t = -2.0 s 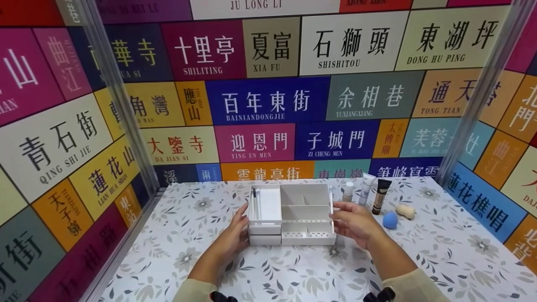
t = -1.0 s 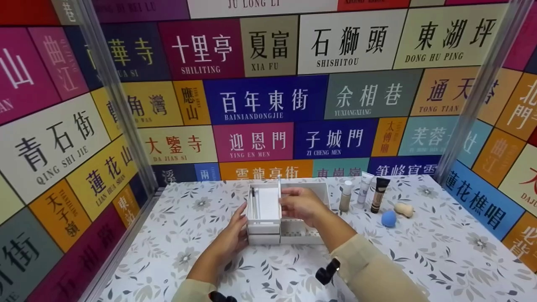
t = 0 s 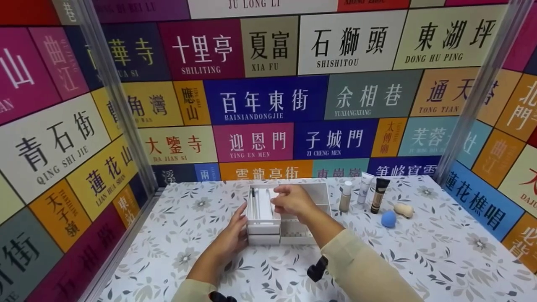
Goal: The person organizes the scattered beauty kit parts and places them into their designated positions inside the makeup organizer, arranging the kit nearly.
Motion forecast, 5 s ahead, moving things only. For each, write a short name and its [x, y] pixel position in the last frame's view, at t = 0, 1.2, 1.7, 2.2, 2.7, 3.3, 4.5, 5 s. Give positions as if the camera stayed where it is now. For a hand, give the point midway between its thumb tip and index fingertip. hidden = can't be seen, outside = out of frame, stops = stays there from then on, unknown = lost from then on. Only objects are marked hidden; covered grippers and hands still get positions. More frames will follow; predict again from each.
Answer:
blue makeup sponge: [388, 219] [388, 219] [388, 220] [387, 220] [387, 221] [388, 219] [353, 212] [327, 212]
right hand: [277, 192] [324, 191] [354, 195] [378, 199] [394, 201] [398, 211] [359, 205] [335, 205]

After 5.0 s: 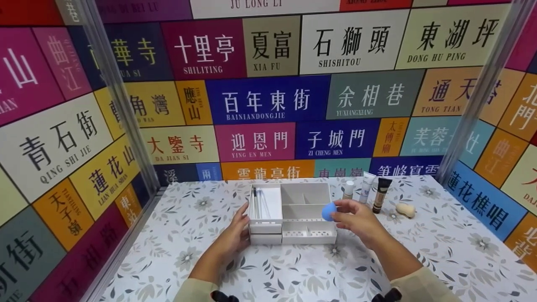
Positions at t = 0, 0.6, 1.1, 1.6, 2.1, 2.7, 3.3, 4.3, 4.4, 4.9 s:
blue makeup sponge: [329, 211] [306, 216] [299, 222] [300, 223] [294, 231] stops
right hand: [337, 204] [314, 210] [306, 216] [306, 217] [308, 216] [328, 205] [359, 202] [410, 195] [415, 196] [418, 201]

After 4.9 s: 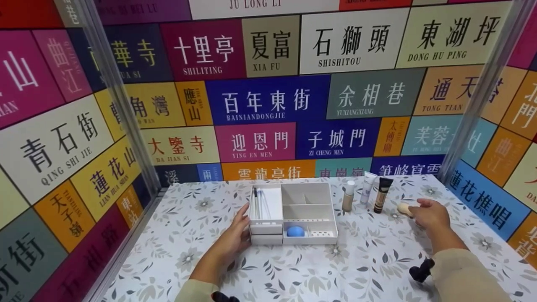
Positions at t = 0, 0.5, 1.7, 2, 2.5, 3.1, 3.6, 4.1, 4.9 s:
beige makeup sponge: [405, 209] [408, 209] [370, 208] [358, 206] [337, 210] [325, 219] [323, 225] [323, 232] [323, 232]
right hand: [419, 201] [419, 204] [379, 200] [367, 198] [346, 202] [334, 212] [333, 219] [335, 218] [352, 203]

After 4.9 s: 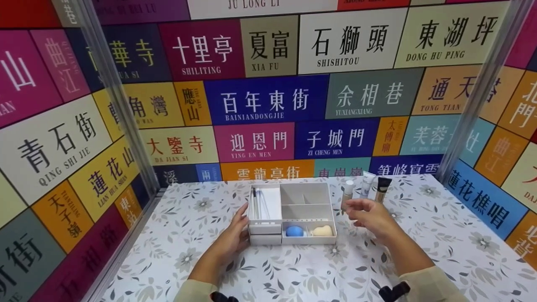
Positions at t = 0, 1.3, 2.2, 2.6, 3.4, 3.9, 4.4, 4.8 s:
black and tan cosmetic tube: [381, 192] [381, 192] [381, 195] [377, 195] [346, 188] [322, 183] [301, 182] [291, 189]
right hand: [351, 203] [392, 185] [388, 182] [383, 181] [353, 173] [328, 169] [308, 169] [296, 181]

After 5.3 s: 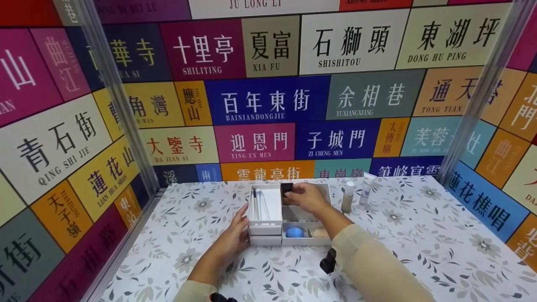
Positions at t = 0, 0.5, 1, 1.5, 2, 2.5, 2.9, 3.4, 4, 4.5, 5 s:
white cosmetic tube: [366, 189] [366, 189] [366, 189] [366, 189] [366, 189] [366, 189] [366, 189] [366, 189] [366, 189] [365, 193] [354, 189]
right hand: [292, 189] [302, 186] [324, 185] [350, 187] [364, 188] [372, 187] [376, 184] [374, 180] [373, 179] [371, 181] [361, 178]

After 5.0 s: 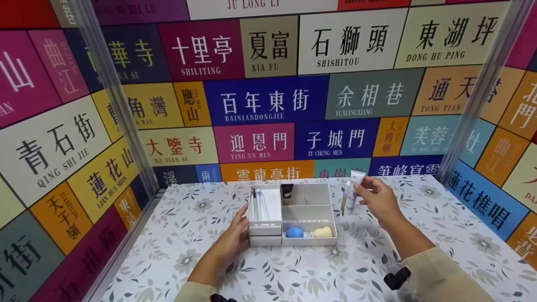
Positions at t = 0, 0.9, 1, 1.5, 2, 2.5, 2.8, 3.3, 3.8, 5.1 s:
white cosmetic tube: [353, 189] [325, 189] [320, 189] [307, 184] [303, 187] [300, 193] stops
right hand: [360, 178] [333, 176] [329, 176] [315, 171] [309, 177] [305, 187] [306, 186] [320, 184] [341, 185] [355, 183]

